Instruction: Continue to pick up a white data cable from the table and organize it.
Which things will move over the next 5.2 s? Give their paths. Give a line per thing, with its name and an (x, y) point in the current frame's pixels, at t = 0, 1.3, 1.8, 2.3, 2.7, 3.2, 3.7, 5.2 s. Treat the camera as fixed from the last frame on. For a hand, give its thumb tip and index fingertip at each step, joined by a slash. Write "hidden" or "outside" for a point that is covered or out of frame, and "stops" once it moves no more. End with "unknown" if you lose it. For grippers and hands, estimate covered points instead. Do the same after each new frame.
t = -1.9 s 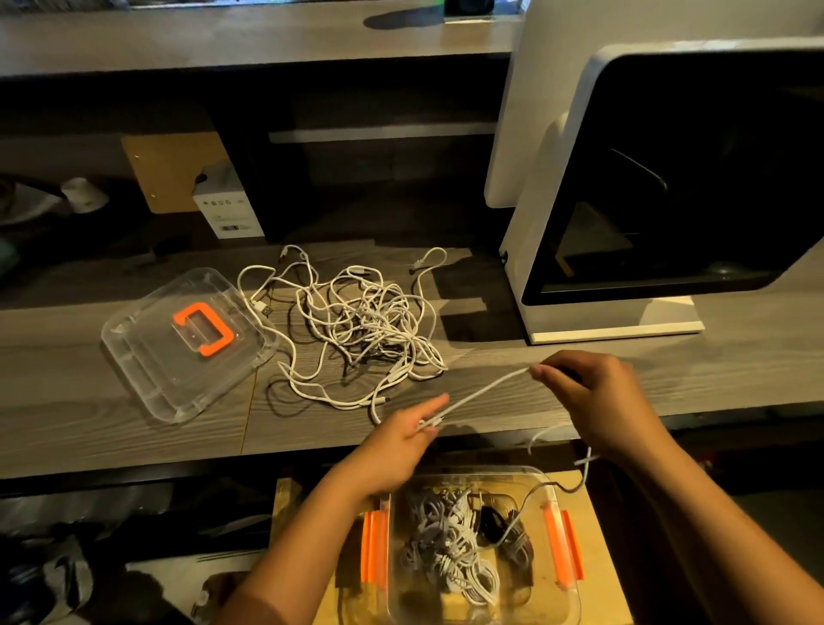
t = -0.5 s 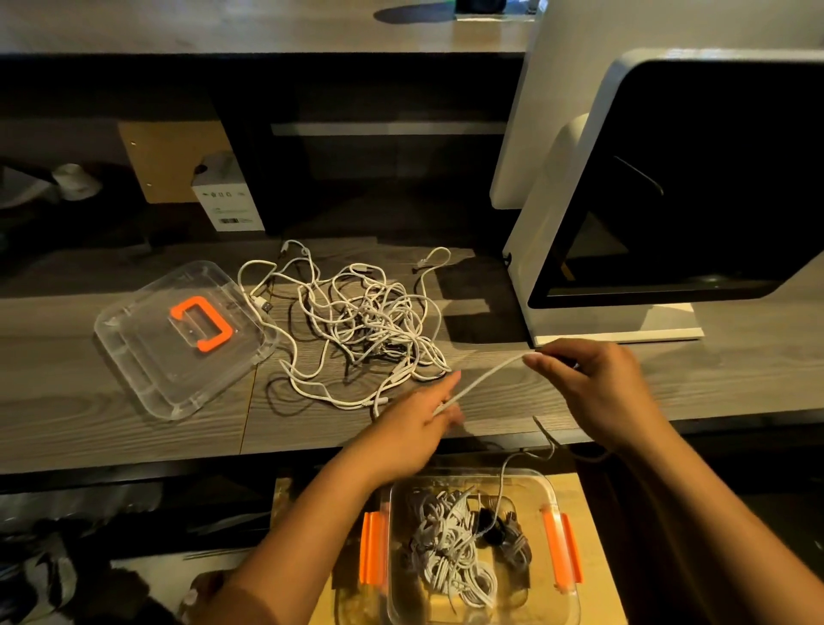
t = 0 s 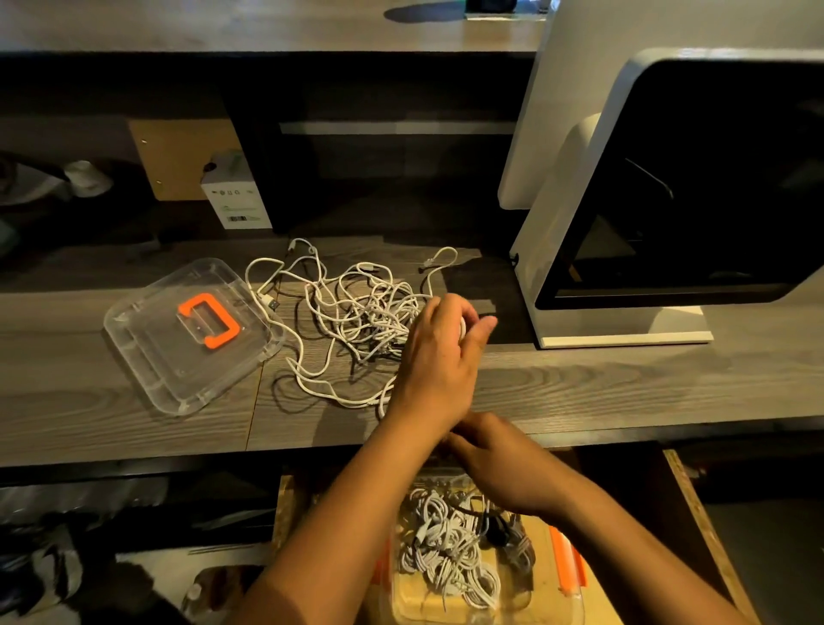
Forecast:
white data cable: (461, 330) (443, 335) (480, 396) (481, 379) (462, 422) (486, 398) (479, 420) (433, 356)
left hand: (486, 315)/(479, 327) (470, 308)/(480, 320) (478, 375)/(451, 366) (496, 355)/(516, 335) (494, 338)/(496, 343) (511, 380)/(502, 379) (477, 412)/(465, 415) (410, 357)/(429, 367)
right hand: (433, 425)/(423, 444) (447, 410)/(436, 429) (507, 395)/(514, 404) (517, 364)/(503, 392) (449, 431)/(443, 437) (479, 392)/(490, 393) (517, 405)/(511, 402) (462, 441)/(445, 449)

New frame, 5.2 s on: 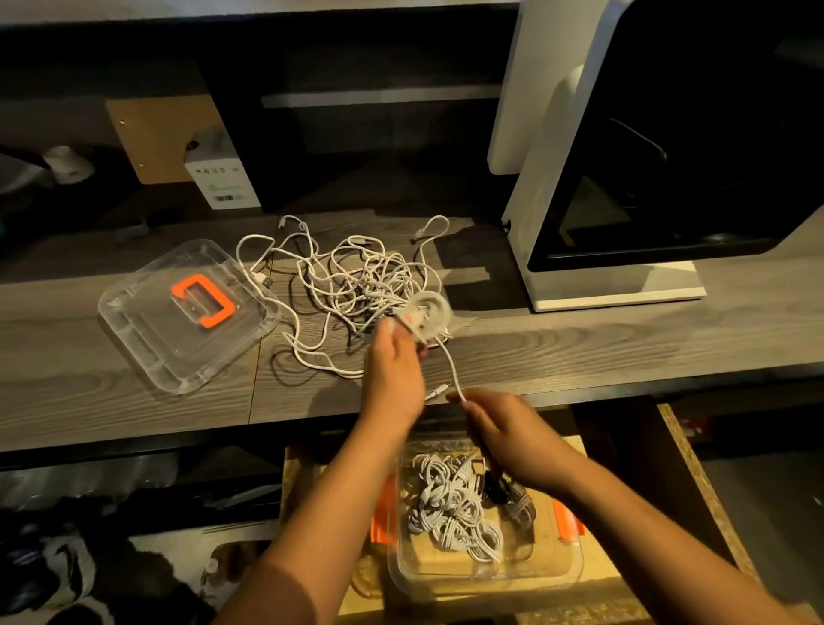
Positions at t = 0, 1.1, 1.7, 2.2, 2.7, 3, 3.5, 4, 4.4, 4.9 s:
white data cable: (426, 318) (487, 348) (475, 346) (466, 364) (460, 361) (448, 364) (450, 353) (457, 372) (474, 381) (474, 394)
left hand: (404, 320)/(423, 328) (471, 332)/(489, 326) (455, 348)/(472, 344) (447, 367)/(462, 374) (439, 367)/(458, 373) (427, 372)/(447, 360) (431, 366)/(438, 367) (447, 382)/(448, 361) (459, 387)/(467, 364) (449, 403)/(458, 376)
right hand: (458, 399)/(443, 408) (483, 335)/(467, 358) (500, 371)/(500, 341) (484, 369)/(475, 348) (481, 365)/(478, 335) (481, 364)/(481, 340) (478, 356)/(471, 344) (472, 369)/(459, 371) (479, 391)/(469, 371) (483, 406)/(463, 379)

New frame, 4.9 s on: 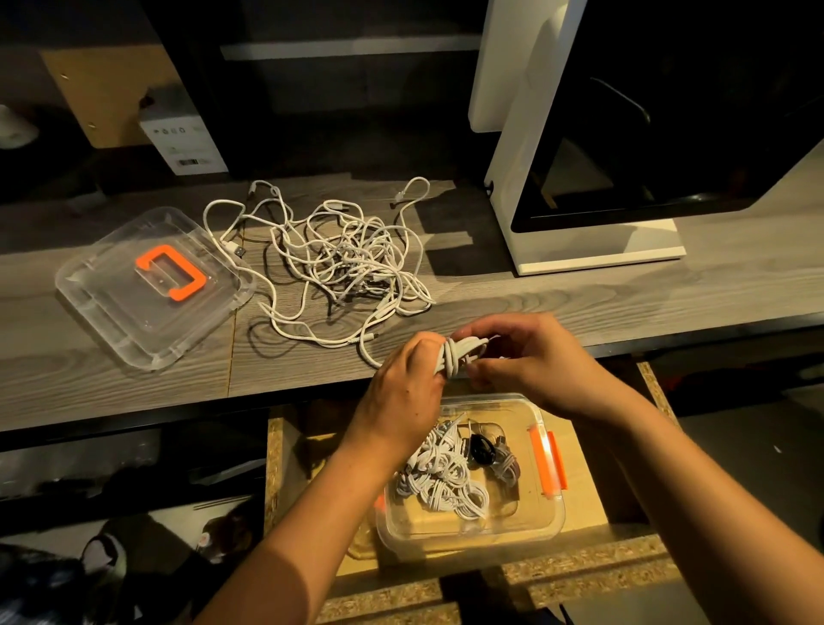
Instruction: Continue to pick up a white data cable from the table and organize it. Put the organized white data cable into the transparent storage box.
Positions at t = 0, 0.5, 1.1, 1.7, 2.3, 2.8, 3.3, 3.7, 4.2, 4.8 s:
white data cable: (457, 354) (459, 367) (455, 377) (468, 364) (450, 377) (442, 424) (444, 436) (466, 432) stops
white data cable: hidden hidden hidden hidden hidden (376, 358) (376, 358) (383, 362) (431, 337) (465, 328)
left hand: (432, 367)/(441, 339) (436, 381)/(444, 361) (430, 381)/(438, 360) (449, 365)/(454, 360) (431, 379)/(439, 388) (426, 426)/(430, 419) (421, 427)/(426, 413) (394, 391)/(400, 366) (409, 352)/(429, 327) (451, 313)/(455, 299)
right hand: (467, 367)/(446, 341) (460, 371)/(441, 353) (484, 369)/(459, 368) (479, 354)/(478, 332) (453, 344)/(442, 342) (466, 426)/(457, 422) (480, 440)/(470, 440) (422, 403)/(415, 348) (456, 336)/(451, 351) (482, 334)/(487, 347)

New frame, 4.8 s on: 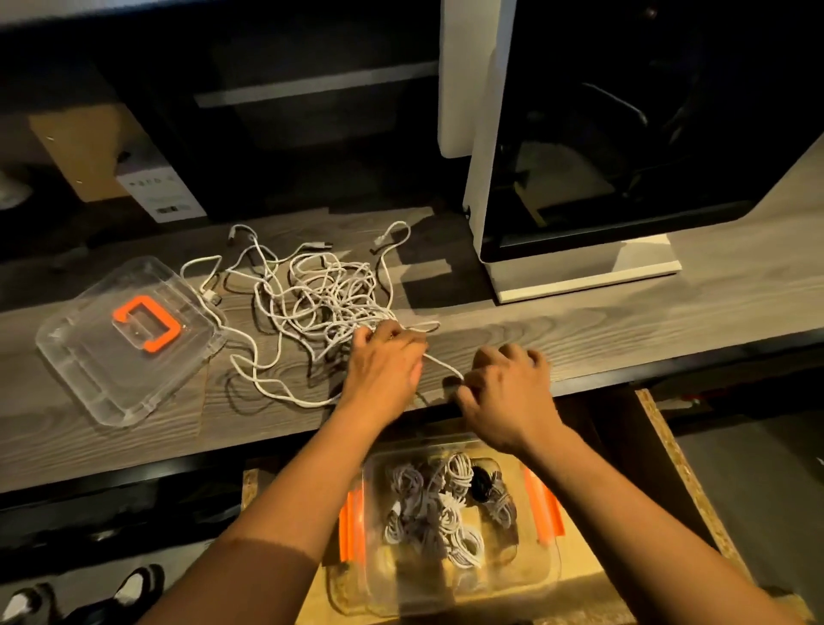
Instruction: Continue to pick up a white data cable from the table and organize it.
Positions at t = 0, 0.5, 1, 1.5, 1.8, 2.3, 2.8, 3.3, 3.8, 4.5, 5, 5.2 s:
white data cable: (442, 365) (430, 344) (452, 347) (431, 356) (444, 351) (467, 330) (456, 353) (481, 343) (466, 335) (474, 379) (442, 351) (418, 345)
left hand: (423, 350)/(430, 335) (391, 323)/(398, 303) (395, 328)/(398, 311) (399, 324)/(398, 305) (394, 341)/(400, 320) (384, 342)/(395, 330) (393, 330)/(398, 315) (379, 321)/(383, 310) (404, 323)/(384, 334) (418, 357)/(434, 309) (429, 371)/(453, 325) (440, 329)/(470, 349)
right hand: (451, 376)/(463, 385) (434, 345)/(445, 352) (425, 309)/(412, 332) (443, 363)/(457, 355) (433, 337)/(439, 348) (481, 285)/(442, 304) (435, 339)/(424, 345) (452, 318)/(450, 336) (452, 348)/(461, 339) (484, 376)/(500, 348) (451, 356)/(433, 383) (394, 417)/(408, 457)

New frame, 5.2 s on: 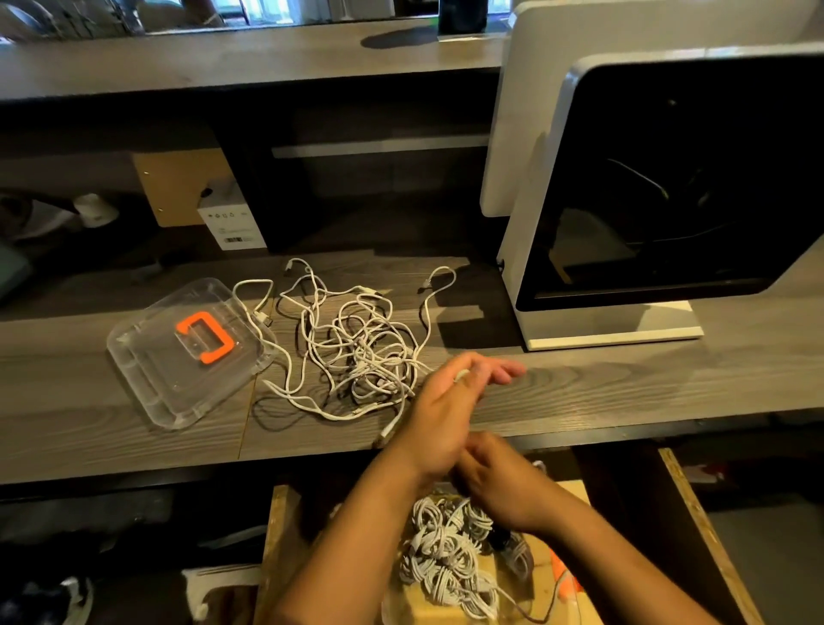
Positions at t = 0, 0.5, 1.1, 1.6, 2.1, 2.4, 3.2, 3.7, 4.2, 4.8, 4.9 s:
white data cable: (461, 378) (429, 412) (454, 388) (413, 355) (450, 410) (448, 377) (440, 387) (436, 377) (409, 409) (440, 391) (437, 382)
left hand: (488, 363)/(514, 383) (427, 346)/(434, 345) (451, 418)/(413, 418) (430, 324)/(451, 326) (431, 367)/(410, 397) (431, 410)/(450, 392) (427, 349)/(398, 330) (436, 382)/(449, 346) (418, 330)/(417, 342) (408, 403)/(426, 376) (426, 397)/(448, 366)
right hand: (434, 442)/(447, 481) (429, 474)/(419, 451) (482, 368)/(478, 374) (412, 425)/(408, 454) (454, 405)/(453, 409) (478, 350)/(474, 353) (443, 389)/(435, 407) (469, 358)/(461, 382) (401, 420)/(394, 431) (473, 371)/(472, 375) (481, 351)/(478, 358)

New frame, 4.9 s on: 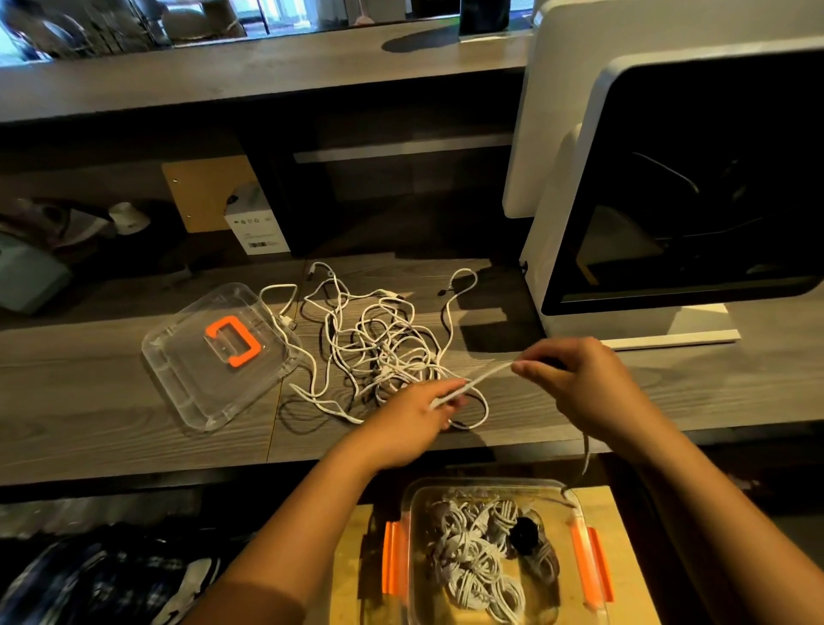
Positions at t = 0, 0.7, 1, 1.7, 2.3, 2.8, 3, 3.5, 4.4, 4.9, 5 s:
white data cable: (463, 389) (454, 418) (464, 392) (465, 411) (493, 403) (511, 449) (497, 362) (496, 435) (449, 396) (461, 395) (457, 395)
left hand: (452, 404)/(474, 372) (447, 348)/(438, 345) (439, 406)/(452, 367) (463, 354)/(477, 361) (502, 399)/(501, 398) (512, 439)/(513, 446) (500, 349)/(488, 368) (473, 418)/(471, 424) (431, 394)/(443, 387) (446, 404)/(451, 398) (445, 404)/(446, 399)
right hand: (509, 359)/(506, 366) (467, 415)/(467, 419) (499, 372)/(496, 381) (446, 427)/(447, 401) (495, 392)/(504, 392) (521, 390)/(509, 389) (487, 385)/(478, 417) (481, 401)/(486, 405) (467, 425)/(473, 423) (477, 407)/(470, 395) (467, 411)/(460, 401)

